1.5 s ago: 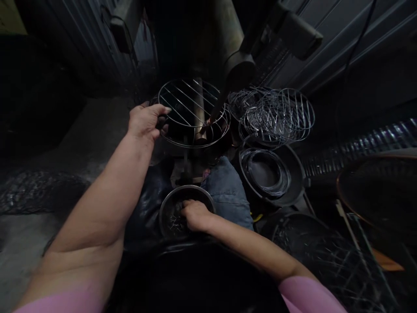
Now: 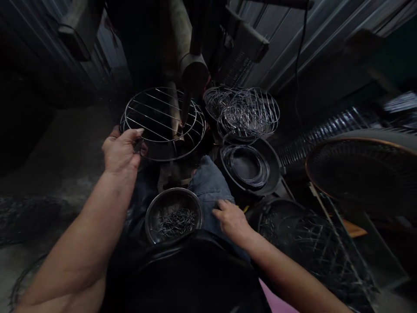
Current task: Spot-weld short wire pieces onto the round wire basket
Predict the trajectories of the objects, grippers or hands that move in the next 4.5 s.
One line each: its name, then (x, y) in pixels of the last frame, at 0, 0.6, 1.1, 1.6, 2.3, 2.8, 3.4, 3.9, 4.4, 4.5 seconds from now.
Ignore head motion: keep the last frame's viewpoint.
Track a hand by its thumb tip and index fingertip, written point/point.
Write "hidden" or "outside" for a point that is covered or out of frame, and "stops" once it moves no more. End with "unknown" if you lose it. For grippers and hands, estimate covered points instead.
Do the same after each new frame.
round wire basket: (163, 123) (160, 120) (162, 116) (165, 113) (165, 112) (166, 113) (161, 117) (156, 120) stops
short wire piece: hidden hidden (178, 138) (180, 139) (179, 136) (180, 139) (166, 143) (156, 146) (160, 150) (160, 150)
left hand: (142, 129)/(130, 130) (139, 127)/(126, 125) (143, 123)/(130, 119) (145, 118)/(132, 113) (146, 114)/(133, 110) (145, 114)/(131, 110) unknown
right hand: (220, 214)/(215, 216) (226, 204)/(221, 209) (182, 141)/(175, 139) (184, 140)/(182, 140) (184, 134)/(181, 137) (181, 137)/(180, 137) unknown

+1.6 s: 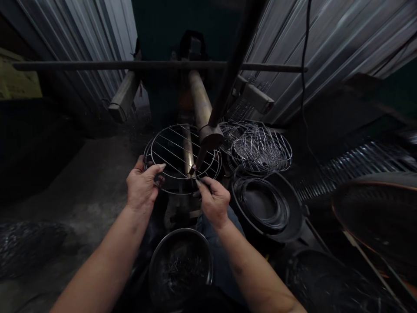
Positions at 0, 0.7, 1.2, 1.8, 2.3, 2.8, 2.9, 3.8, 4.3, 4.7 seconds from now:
round wire basket: (182, 157) (182, 156) (183, 157) (178, 160) (173, 163) (171, 166) (171, 165) (178, 166) stops
short wire piece: (195, 181) (194, 178) (194, 181) (181, 184) (171, 186) (174, 192) (175, 192) (182, 193) stops

